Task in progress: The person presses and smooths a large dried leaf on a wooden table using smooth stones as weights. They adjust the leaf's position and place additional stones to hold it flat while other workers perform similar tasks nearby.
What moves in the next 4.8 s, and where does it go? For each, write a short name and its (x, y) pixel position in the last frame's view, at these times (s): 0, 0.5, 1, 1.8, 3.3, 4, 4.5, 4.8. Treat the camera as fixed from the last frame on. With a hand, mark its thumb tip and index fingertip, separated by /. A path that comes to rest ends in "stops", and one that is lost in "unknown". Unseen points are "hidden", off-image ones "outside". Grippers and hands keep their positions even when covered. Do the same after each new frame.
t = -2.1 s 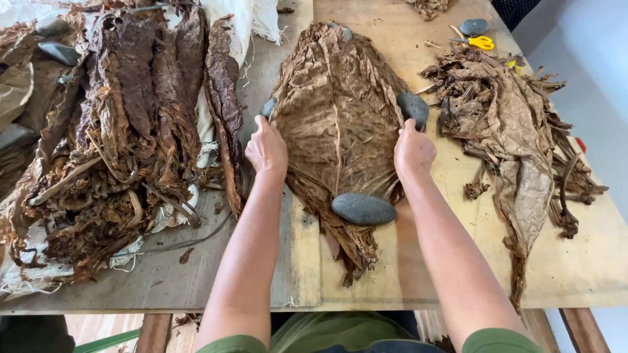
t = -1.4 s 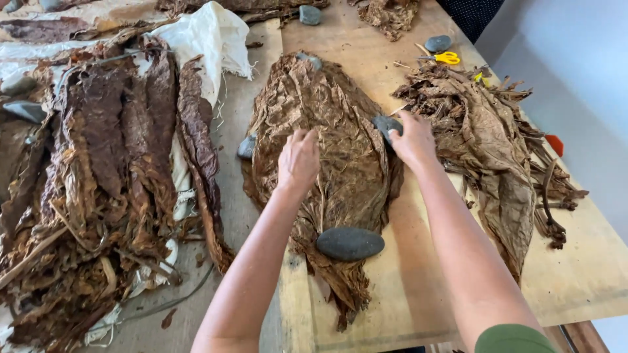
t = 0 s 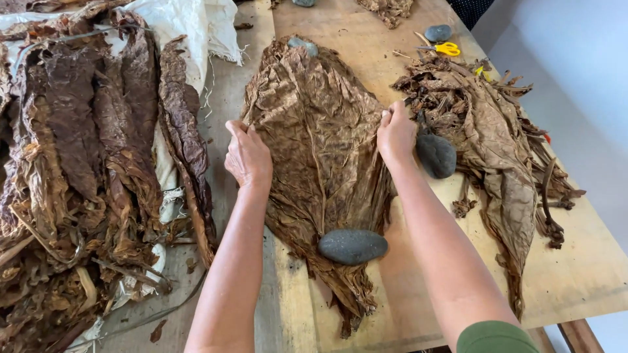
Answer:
large dried brown leaf: (319, 162) (317, 161) (320, 148) (319, 143) (311, 154) (309, 146) (306, 165) (315, 161)
dark gray flat stone: (436, 155) (436, 155) (436, 155) (436, 155) (375, 138) (384, 140) stops
small speckled gray stone: (243, 140) (243, 140) (243, 140) (243, 140) (243, 140) (241, 141) (232, 95) (354, 166)
left hand: (252, 130)/(244, 131) (250, 137)/(236, 131) (362, 168)/(350, 141) (372, 185)/(354, 148) (397, 183)/(384, 168) (259, 161)/(244, 162) (255, 151)/(247, 158) (254, 141)/(252, 147)
right hand: (385, 114)/(387, 114) (390, 134)/(393, 135) (389, 132)/(391, 136) (384, 137)/(381, 129) (378, 145)/(374, 123) (244, 151)/(238, 132) (220, 92)/(225, 78) (347, 188)/(349, 157)

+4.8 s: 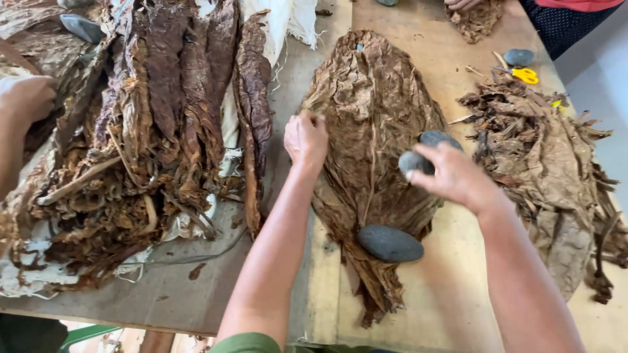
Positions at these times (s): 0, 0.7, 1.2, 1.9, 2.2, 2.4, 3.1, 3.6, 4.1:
large dried brown leaf: (373, 152) (371, 140) (370, 143) (374, 149) (375, 145) (373, 140) (371, 137) stops
small speckled gray stone: (415, 165) (428, 192) stops
left hand: (321, 119)/(316, 125) (296, 129)/(293, 132) (319, 129)/(310, 145) (307, 162)/(296, 160) (314, 102)/(304, 108) (322, 102)/(311, 100) (327, 81)/(310, 93) (307, 79)/(302, 84) (318, 70)/(297, 81)
right hand: (407, 183)/(413, 155) (317, 158)/(320, 155) (319, 175)/(325, 173) (326, 212)/(321, 200) (322, 210)/(325, 205) (322, 209)/(329, 205) (319, 207)/(327, 202) stops

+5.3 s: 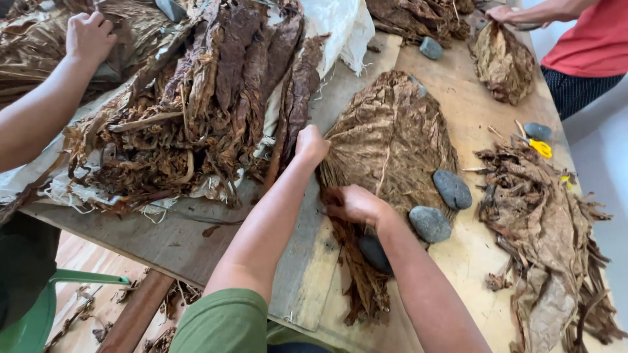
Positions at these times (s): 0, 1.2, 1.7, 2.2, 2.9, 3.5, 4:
large dried brown leaf: (387, 167) (384, 174) (385, 166) (380, 172) (384, 166) (376, 178) (389, 168)
small speckled gray stone: (429, 224) (429, 224) (429, 224) (426, 219) (341, 145) (351, 144) (351, 144)
left hand: (330, 144)/(317, 141) (333, 182)/(338, 164) (329, 181)/(336, 163) (326, 185)/(330, 167) (323, 183)/(327, 168) (358, 147)/(356, 138) (391, 91)/(401, 75)
right hand: (324, 212)/(337, 209) (462, 197)/(475, 185) (444, 196)/(467, 178) (419, 236)/(433, 205) (338, 159)/(343, 131) (410, 99)/(421, 107) (423, 113)/(417, 104)

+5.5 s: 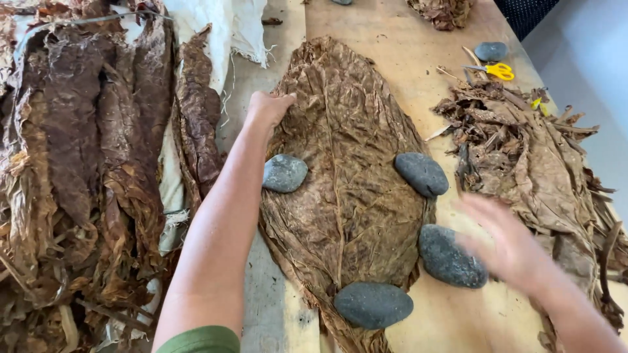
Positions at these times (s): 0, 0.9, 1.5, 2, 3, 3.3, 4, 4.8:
large dried brown leaf: (339, 186) (334, 182) (334, 182) (335, 184) (354, 188) (356, 195) (362, 200) (344, 188)
dark gray flat stone: (422, 174) (422, 174) (422, 174) (422, 174) (458, 170) (465, 175) (450, 175) (403, 164)
left hand: (295, 98)/(285, 109) (280, 85)/(268, 79) (259, 99)/(253, 110) (266, 103)/(254, 116) (405, 136)/(405, 132) (420, 126)/(419, 138) (420, 143)/(426, 141) (313, 79)/(316, 47)
right hand: (455, 237)/(453, 200) (355, 82)/(371, 91) (383, 90)/(393, 107) (390, 125)/(394, 123) (457, 194)/(467, 155) (469, 201)/(468, 155) (455, 199)/(447, 158) (359, 66)/(363, 57)

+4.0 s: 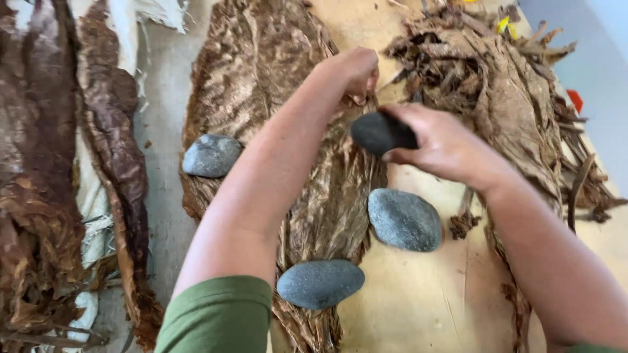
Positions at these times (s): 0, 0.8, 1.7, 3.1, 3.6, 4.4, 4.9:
large dried brown leaf: (309, 172) (289, 162) (256, 126) (245, 124) (260, 130) (285, 150) (282, 150)
dark gray flat stone: (383, 134) (340, 127) stops
left hand: (362, 100)/(369, 96) (230, 41)/(224, 0) outside outside outside (193, 40)/(192, 41) (198, 54)/(181, 70)
right hand: (384, 162)/(377, 115) (274, 17)/(281, 4) outside outside outside (303, 12)/(310, 27) (301, 30)/(319, 38)

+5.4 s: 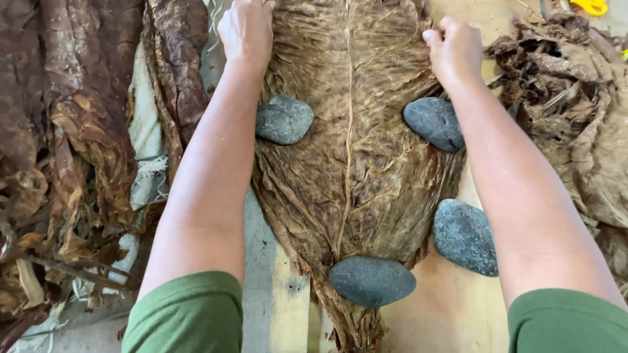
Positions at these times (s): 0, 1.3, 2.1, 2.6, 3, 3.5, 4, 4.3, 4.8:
large dried brown leaf: (349, 132) (337, 141) (336, 124) (342, 130) (342, 137) (343, 138) (334, 132) (330, 133) (334, 170)
large speckled blue-gray stone: (466, 237) (466, 237) (466, 237) (466, 237) (466, 237) (445, 234) (361, 54) outside (333, 3)
left hand: (259, 5)/(260, 10) (272, 41)/(240, 31) (280, 48)/(239, 38) (285, 44)/(247, 34) (287, 44)/(247, 35) (280, 46)/(241, 36) (277, 54)/(239, 38) (275, 52)/(238, 36) (281, 59)/(242, 38)
right hand: (428, 30)/(438, 47) (317, 33)/(325, 3) (346, 7)/outside (352, 27)/(357, 48) (335, 105)/(338, 74) (423, 259)/(454, 194) (352, 110)/(367, 32) (316, 2)/outside (367, 202)/(368, 152)

